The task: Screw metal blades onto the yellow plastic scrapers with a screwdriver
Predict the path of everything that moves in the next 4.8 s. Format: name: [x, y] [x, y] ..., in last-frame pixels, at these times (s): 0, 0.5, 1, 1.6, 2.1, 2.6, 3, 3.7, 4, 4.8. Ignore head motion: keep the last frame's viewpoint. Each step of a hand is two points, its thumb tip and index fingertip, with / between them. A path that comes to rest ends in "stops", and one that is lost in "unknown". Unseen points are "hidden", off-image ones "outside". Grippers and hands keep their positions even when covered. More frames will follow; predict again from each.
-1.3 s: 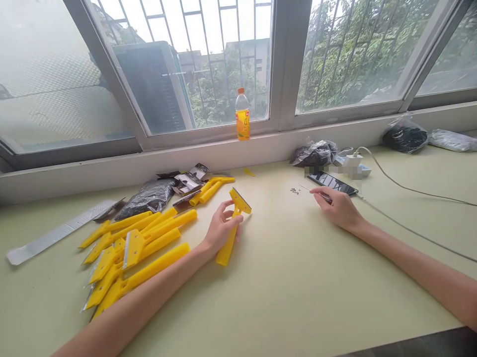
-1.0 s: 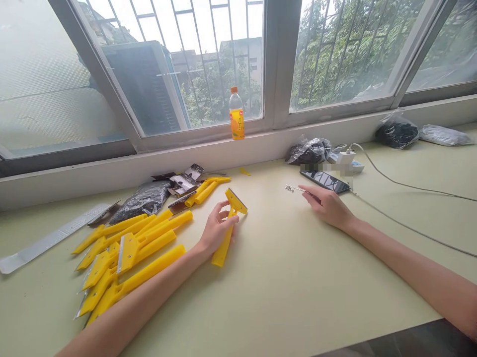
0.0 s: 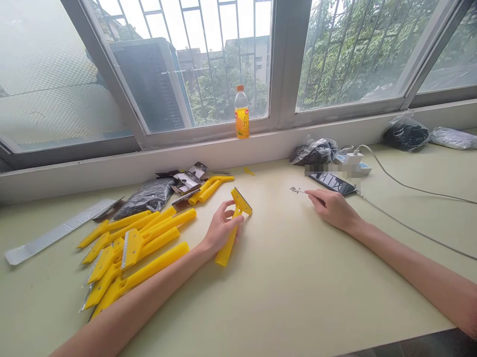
small screwdriver: [313, 196] [314, 195] [314, 194] [318, 192] [316, 193] [317, 193] [321, 190] [322, 190] [319, 192] [319, 193]
right hand: [311, 197]/[302, 194] [312, 196]/[304, 193] [312, 195]/[304, 191] [314, 193]/[308, 190] [314, 195]/[308, 193] [317, 195]/[311, 194] stops

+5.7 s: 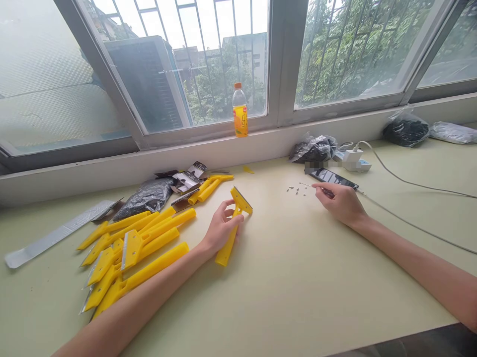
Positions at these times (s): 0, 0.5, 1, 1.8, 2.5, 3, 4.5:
small screwdriver: [319, 188] [321, 188] [322, 190] [327, 189] [333, 190] stops
right hand: [318, 191]/[312, 190] [319, 190]/[314, 189] [321, 192]/[316, 191] [326, 191]/[323, 190] [331, 192]/[330, 193] stops

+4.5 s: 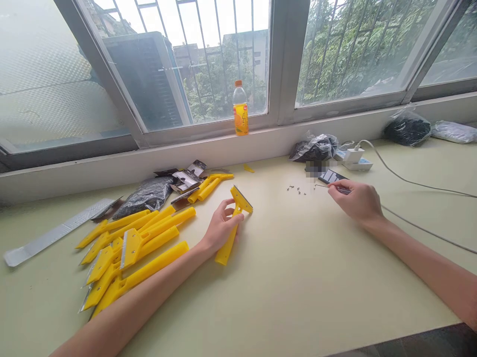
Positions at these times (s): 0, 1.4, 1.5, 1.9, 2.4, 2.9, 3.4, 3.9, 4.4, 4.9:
small screwdriver: [334, 187] [326, 190] [326, 191] [324, 193] stops
tiny metal screw: [315, 185] [306, 187] [305, 189] [305, 191] [305, 192] [305, 191] [305, 191] [305, 191] [305, 191] hidden
right hand: [332, 189]/[330, 189] [325, 192]/[321, 192] [324, 193]/[321, 193] [323, 195]/[319, 195] [324, 195]/[320, 195] [324, 195]/[320, 195] [324, 195]/[321, 195] [323, 195]/[320, 195] [323, 195]/[320, 196] [322, 193]/[316, 193]

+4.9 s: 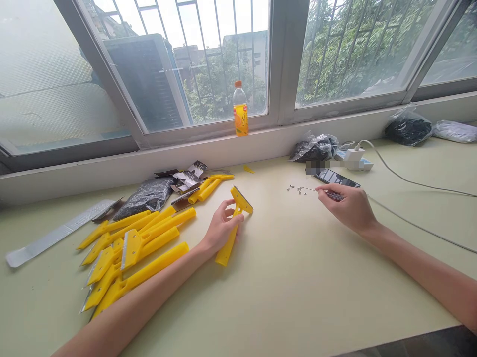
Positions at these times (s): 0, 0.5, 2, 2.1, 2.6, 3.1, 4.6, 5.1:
small screwdriver: [323, 192] [320, 193] [319, 193] [319, 193] [316, 194] [315, 196] [311, 202] [313, 198]
right hand: [322, 194]/[317, 194] [320, 195]/[315, 196] [316, 194]/[312, 194] [316, 194]/[312, 193] [314, 196]/[304, 190] [313, 198]/[304, 193] [310, 203]/[301, 201] [312, 200]/[302, 197]

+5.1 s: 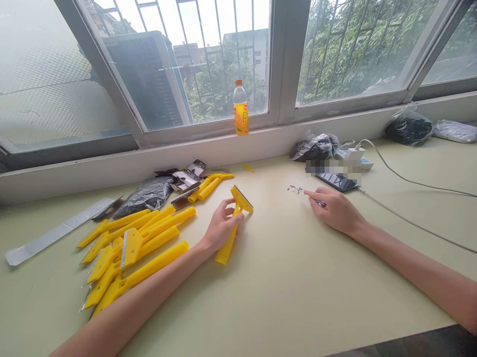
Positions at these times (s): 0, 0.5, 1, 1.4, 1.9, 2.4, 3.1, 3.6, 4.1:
right hand: [312, 200]/[301, 196] [314, 197]/[303, 193] [312, 197]/[303, 195] [313, 196]/[304, 192] [315, 194]/[306, 191] [315, 196]/[307, 192] [318, 194]/[310, 191] stops

